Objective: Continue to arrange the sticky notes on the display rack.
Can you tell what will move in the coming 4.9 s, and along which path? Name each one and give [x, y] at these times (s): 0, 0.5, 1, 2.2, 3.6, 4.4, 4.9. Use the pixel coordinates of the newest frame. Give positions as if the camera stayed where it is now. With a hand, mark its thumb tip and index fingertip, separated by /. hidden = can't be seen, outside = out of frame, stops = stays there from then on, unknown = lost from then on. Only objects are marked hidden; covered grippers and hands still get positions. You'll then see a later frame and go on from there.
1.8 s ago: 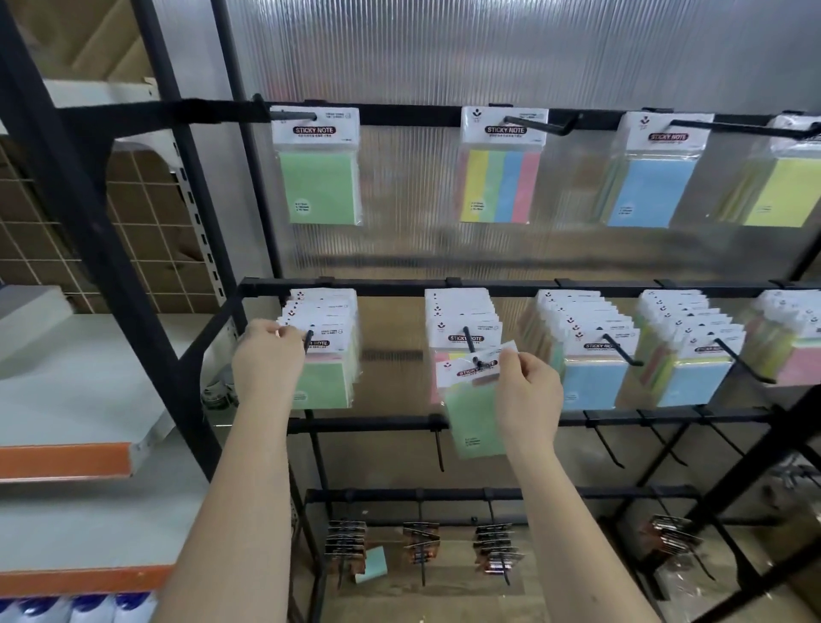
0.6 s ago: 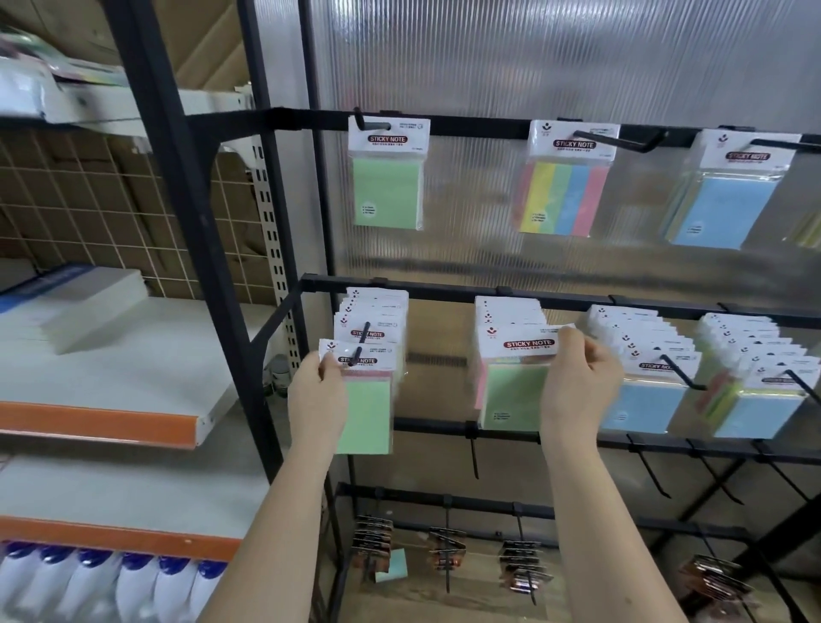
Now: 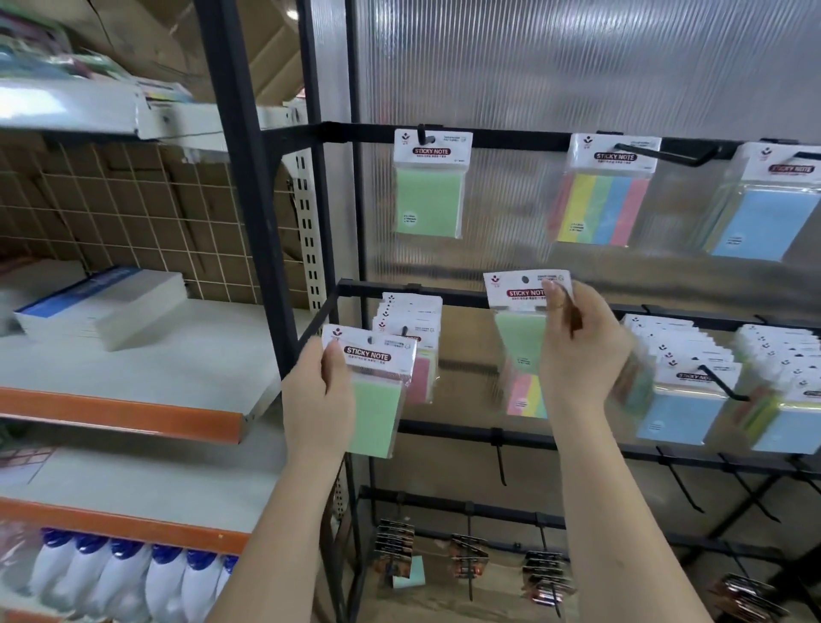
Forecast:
green sticky note pack: [529, 324] [445, 202] [428, 187] [430, 187] hidden hidden hidden
green sticky note pack: [367, 392] [327, 333] [319, 319] [346, 290] [423, 194] [432, 187] [428, 187]
left hand: [333, 338]/[348, 364] [279, 288]/[302, 308] [267, 276]/[289, 298] [302, 243]/[316, 278] [404, 134]/[408, 164] [414, 141]/[402, 152] [384, 227]/[393, 226]
right hand: [554, 280]/[549, 308] [470, 138]/[468, 176] [456, 121]/[460, 170] [471, 139]/[473, 140] [518, 312]/[509, 311] [536, 322]/[534, 339] [548, 327]/[534, 330]

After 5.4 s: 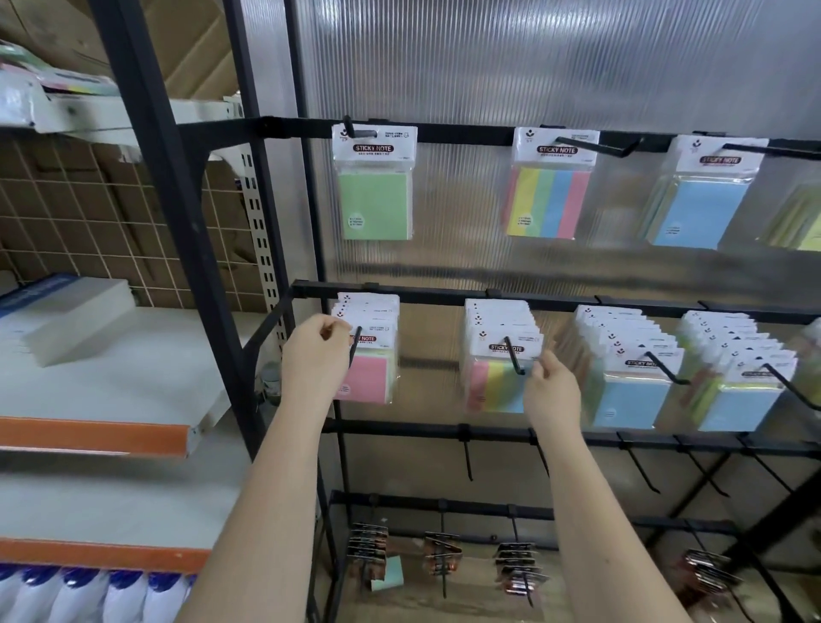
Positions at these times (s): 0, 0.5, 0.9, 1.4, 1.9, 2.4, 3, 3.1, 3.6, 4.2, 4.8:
multicolor striped sticky note pack: [502, 371] [497, 386] [514, 406] [523, 423] [521, 424] [632, 451] outside outside outside outside outside
pink sticky note pack: [361, 365] [361, 365] [360, 366] [371, 365] [363, 390] [400, 421] [661, 501] [704, 490] outside outside outside
left hand: [337, 320]/[344, 323] [322, 341]/[329, 341] [329, 359]/[325, 338] [341, 348]/[333, 349] [336, 341]/[349, 359] [362, 364]/[376, 383] [648, 414]/[624, 436] [697, 404]/[666, 413] outside outside outside
right hand: [543, 365]/[534, 352] [525, 365]/[513, 386] [554, 376]/[539, 408] [571, 396]/[547, 436] [576, 396]/[544, 434] [723, 427]/[703, 487] outside outside outside outside outside

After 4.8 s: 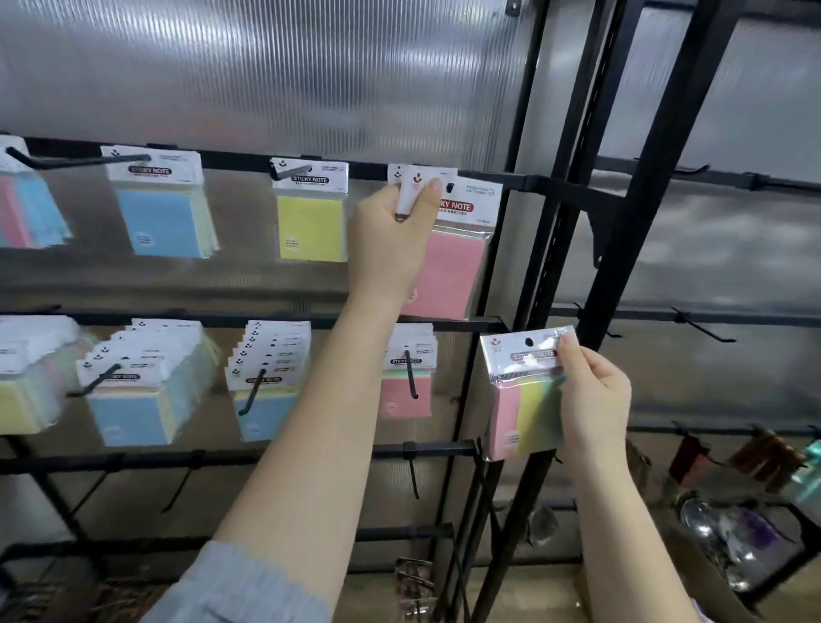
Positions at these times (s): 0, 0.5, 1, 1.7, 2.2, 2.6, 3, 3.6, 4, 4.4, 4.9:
multicolor striped sticky note pack: [530, 393] [513, 365] [496, 344] [490, 361] [424, 392] [300, 398] [19, 421] outside outside outside outside
pink sticky note pack: [448, 249] [435, 241] [422, 216] stops
left hand: [436, 176]/[425, 232] [428, 181]/[422, 218] [419, 174]/[395, 184] [368, 214]/[374, 219] [193, 332]/[210, 338] [34, 373]/[68, 363] outside outside outside outside outside
right hand: [565, 328]/[539, 367] [546, 308]/[521, 339] [527, 291]/[503, 312] [523, 305]/[498, 337] [446, 337]/[427, 364] [322, 336]/[314, 389] [55, 354]/[16, 428] outside outside outside outside

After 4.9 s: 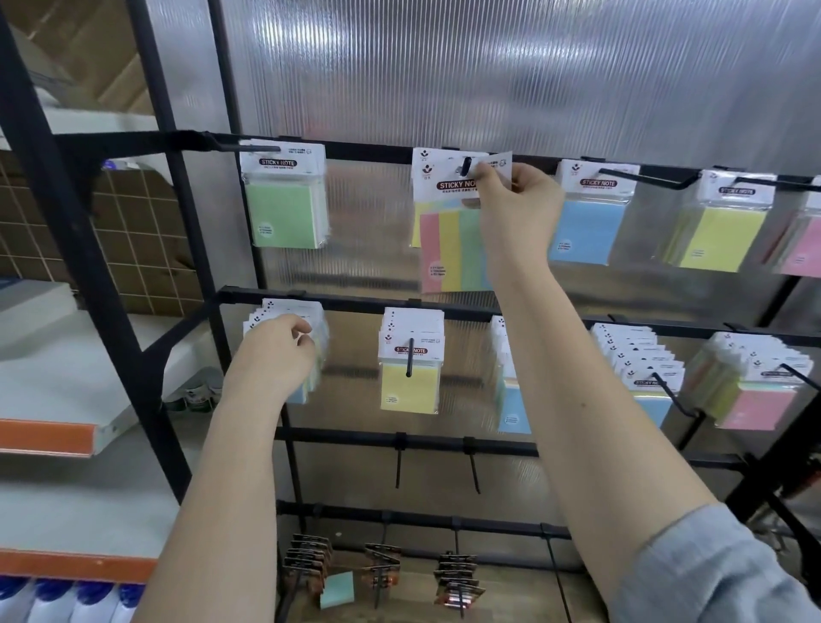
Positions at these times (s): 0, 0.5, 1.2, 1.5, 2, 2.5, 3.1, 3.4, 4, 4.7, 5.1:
multicolor striped sticky note pack: [464, 222] [455, 206] [448, 203] stops
yellow sticky note pack: [410, 376] [410, 376] [410, 376] [410, 376] [410, 376] [403, 384] [413, 410] [417, 408] [421, 388] [421, 393] [426, 425]
blue sticky note pack: [282, 361] [282, 361] [282, 361] [282, 361] [282, 361] [282, 361] [282, 361] [282, 361] [280, 363] [270, 384] [239, 415]
left hand: [297, 330]/[306, 318] [298, 323]/[306, 312] [285, 324]/[294, 316] [250, 372]/[261, 359] [232, 371]/[239, 356] [228, 357]/[234, 344] [241, 346]/[254, 347] [257, 348]/[256, 351] [257, 342]/[252, 353] [241, 355]/[245, 364] [195, 372]/[207, 386]
right hand: [473, 168]/[486, 192] [474, 164]/[466, 176] [479, 214]/[480, 211] [447, 304]/[441, 290] [447, 376]/[455, 359] [426, 360]/[417, 378] [441, 372]/[438, 398] [447, 359]/[446, 391] [451, 341]/[442, 372] [453, 345]/[447, 378] [460, 377]/[457, 417]

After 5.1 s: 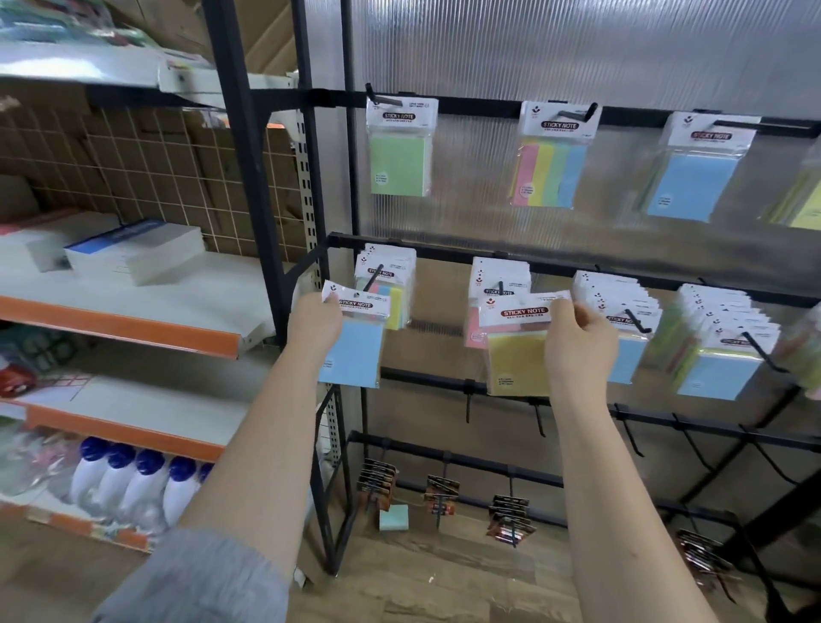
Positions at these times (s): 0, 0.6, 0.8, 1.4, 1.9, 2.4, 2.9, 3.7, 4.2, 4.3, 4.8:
yellow sticky note pack: [526, 344] [692, 372] [809, 383] outside outside outside outside outside outside stops
blue sticky note pack: [353, 335] [443, 347] [506, 341] [739, 345] [758, 345] [753, 321] [754, 299] [761, 286] [812, 298] outside outside
left hand: [330, 292]/[335, 305] [425, 287]/[428, 316] [499, 282]/[499, 314] [735, 289]/[760, 324] [755, 284]/[783, 322] [756, 258]/[767, 295] [753, 237]/[762, 271] [767, 219]/[759, 247] outside/[775, 265] outside/[793, 252] outside
right hand: [561, 305]/[561, 332] [775, 326]/[736, 354] outside outside outside outside outside outside outside outside [801, 331]/[774, 328]

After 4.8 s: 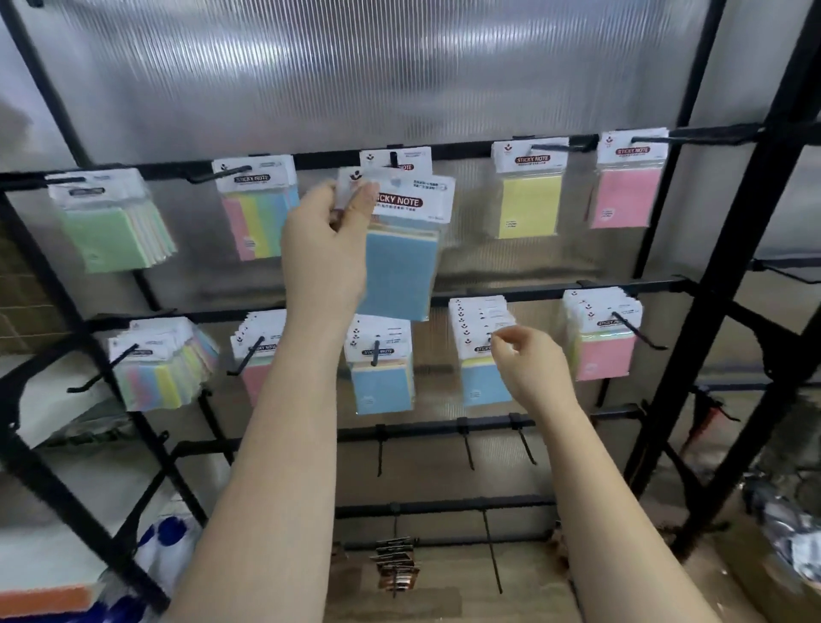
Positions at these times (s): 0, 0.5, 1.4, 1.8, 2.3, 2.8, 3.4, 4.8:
blue sticky note pack: [394, 245] [386, 208] [394, 208] [398, 202] stops
blue sticky note pack: [489, 370] [489, 370] [489, 370] [489, 370] [489, 370] [489, 370] [482, 374] [522, 380]
left hand: [370, 176]/[363, 222] [362, 143]/[367, 188] [379, 162]/[375, 191] [385, 156]/[366, 179] [372, 172]/[364, 171] [361, 280]/[370, 276] [337, 347]/[343, 344] [363, 363]/[370, 367]
right hand: [499, 334]/[490, 333] [490, 339]/[490, 327] [488, 334]/[490, 319] [487, 327]/[489, 312] [503, 325]/[504, 311] [517, 350]/[502, 350] [503, 353]/[502, 370] [547, 328]/[540, 359]

